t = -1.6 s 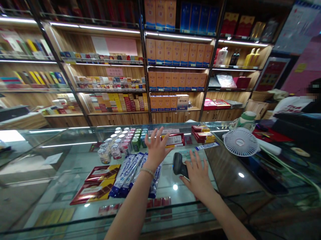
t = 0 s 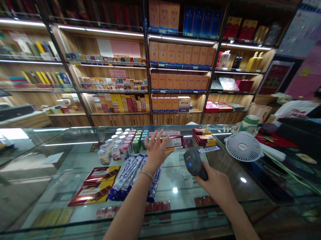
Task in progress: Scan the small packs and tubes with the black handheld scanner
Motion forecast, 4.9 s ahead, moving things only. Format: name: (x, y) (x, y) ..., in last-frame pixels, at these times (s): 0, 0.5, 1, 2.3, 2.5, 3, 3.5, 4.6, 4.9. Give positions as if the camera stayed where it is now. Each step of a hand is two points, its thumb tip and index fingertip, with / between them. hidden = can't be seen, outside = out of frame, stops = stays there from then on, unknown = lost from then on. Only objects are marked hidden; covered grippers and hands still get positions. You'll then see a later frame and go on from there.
black handheld barcode scanner: (196, 166) (188, 166) (185, 169) (192, 176) stops
red and yellow snack pack: (174, 143) (172, 142) (172, 142) (179, 143) (181, 143) (185, 139) (189, 144) (190, 139) (191, 139)
left hand: (172, 151)/(169, 137) (170, 150)/(168, 136) (171, 150)/(168, 137) (174, 152)/(171, 138) (175, 152)/(172, 138) (180, 150)/(176, 138) (186, 152)/(183, 147) (177, 146)/(171, 135) (177, 151)/(174, 135)
right hand: (199, 175)/(198, 166) (191, 172)/(190, 164) (185, 176)/(188, 169) (185, 150)/(185, 135) (186, 150)/(185, 137) (187, 148)/(189, 136) (184, 151)/(184, 140) (191, 147)/(194, 135) (191, 147)/(194, 136)

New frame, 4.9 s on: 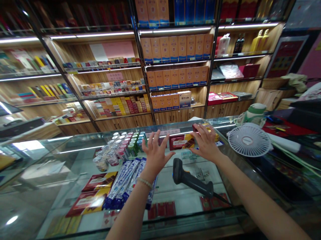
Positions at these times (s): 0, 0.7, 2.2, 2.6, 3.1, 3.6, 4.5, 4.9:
red and yellow snack pack: (182, 141) (183, 139) (204, 126) (203, 126) (204, 130) stops
left hand: (174, 152)/(168, 136) (176, 147)/(169, 136) (202, 136)/(195, 131) (202, 137)/(195, 131) (202, 136)/(195, 122) (193, 133)/(189, 119) (156, 146)/(156, 137) (132, 155)/(133, 146)
right hand: (189, 147)/(191, 134) (192, 141)/(195, 130) (215, 132)/(215, 131) (215, 133)/(214, 131) (213, 132)/(214, 129) (203, 132)/(204, 120) (180, 140)/(179, 133) (161, 151)/(161, 144)

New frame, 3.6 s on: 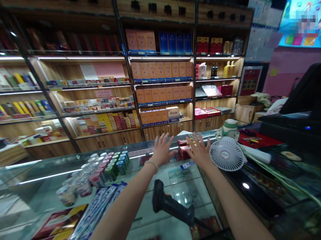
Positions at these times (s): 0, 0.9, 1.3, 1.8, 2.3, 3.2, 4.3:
red and yellow snack pack: outside outside outside outside outside outside (74, 211)
left hand: (177, 151)/(173, 137) (136, 169)/(137, 159) (107, 183)/(109, 172) (51, 213)/(58, 199) outside/(23, 233) outside (64, 230)/(50, 209)
right hand: (187, 149)/(187, 138) (162, 161)/(161, 152) (140, 175)/(142, 166) (90, 210)/(100, 193) outside/(58, 238) outside (94, 214)/(97, 190)

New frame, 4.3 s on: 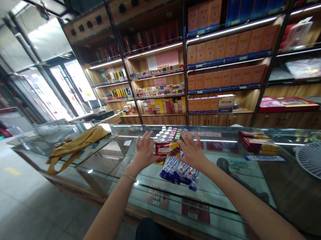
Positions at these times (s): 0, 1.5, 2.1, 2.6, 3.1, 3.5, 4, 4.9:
red and yellow snack pack: (168, 149) (220, 136) (223, 139) (225, 136) (228, 142) (228, 138) (226, 139) (220, 139)
left hand: (162, 157)/(156, 144) (210, 145)/(207, 129) (216, 146)/(216, 134) (220, 144)/(216, 131) (225, 149)/(221, 135) (223, 148)/(208, 126) (219, 151)/(218, 131) (213, 148)/(211, 133)
right hand: (177, 156)/(178, 143) (226, 145)/(228, 133) (223, 148)/(224, 135) (223, 147)/(225, 131) (226, 148)/(224, 134) (227, 147)/(230, 134) (228, 147)/(228, 135) (226, 148)/(227, 132)

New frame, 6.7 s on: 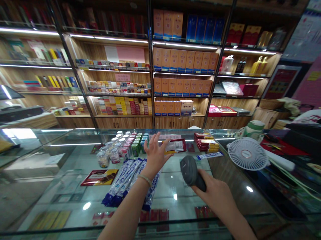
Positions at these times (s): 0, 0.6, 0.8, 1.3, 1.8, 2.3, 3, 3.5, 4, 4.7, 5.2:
black handheld barcode scanner: (193, 174) (183, 178) (182, 179) (191, 184) stops
red and yellow snack pack: (175, 146) (175, 147) (175, 147) (175, 147) (177, 149) (178, 149) (181, 146) (183, 144) stops
left hand: (171, 155)/(169, 140) (171, 155)/(169, 140) (171, 155)/(169, 140) (171, 155)/(169, 140) (173, 158)/(171, 142) (174, 157)/(172, 139) (183, 155)/(179, 149) (183, 154)/(180, 156) (174, 149)/(174, 152) (175, 156)/(173, 138) (178, 154)/(175, 140)
right hand: (195, 184)/(194, 174) (181, 184)/(187, 177) (180, 189)/(185, 177) (186, 152)/(188, 137) (185, 155)/(186, 141) (185, 155)/(188, 142) (184, 154)/(185, 144) (181, 157)/(179, 147) (189, 151)/(192, 139) (192, 152)/(195, 140) (193, 149)/(197, 137)

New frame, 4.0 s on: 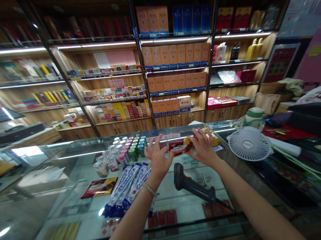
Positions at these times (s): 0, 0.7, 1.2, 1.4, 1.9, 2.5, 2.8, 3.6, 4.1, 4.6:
red and yellow snack pack: (181, 146) (182, 145) (182, 144) (184, 142) (196, 133) (205, 130) stops
left hand: (170, 150)/(171, 153) (173, 156)/(168, 139) (175, 154)/(171, 141) (179, 151)/(174, 141) (191, 141)/(185, 133) (204, 136)/(197, 129) (203, 137)/(196, 130) (201, 139)/(195, 125) (195, 138)/(192, 123) (171, 140)/(167, 126)
right hand: (187, 150)/(188, 138) (190, 150)/(192, 138) (191, 148)/(194, 134) (194, 144)/(199, 136) (207, 136)/(207, 133) (218, 138)/(217, 131) (216, 139)/(215, 132) (215, 140)/(216, 127) (206, 140)/(205, 127) (192, 142)/(191, 132)

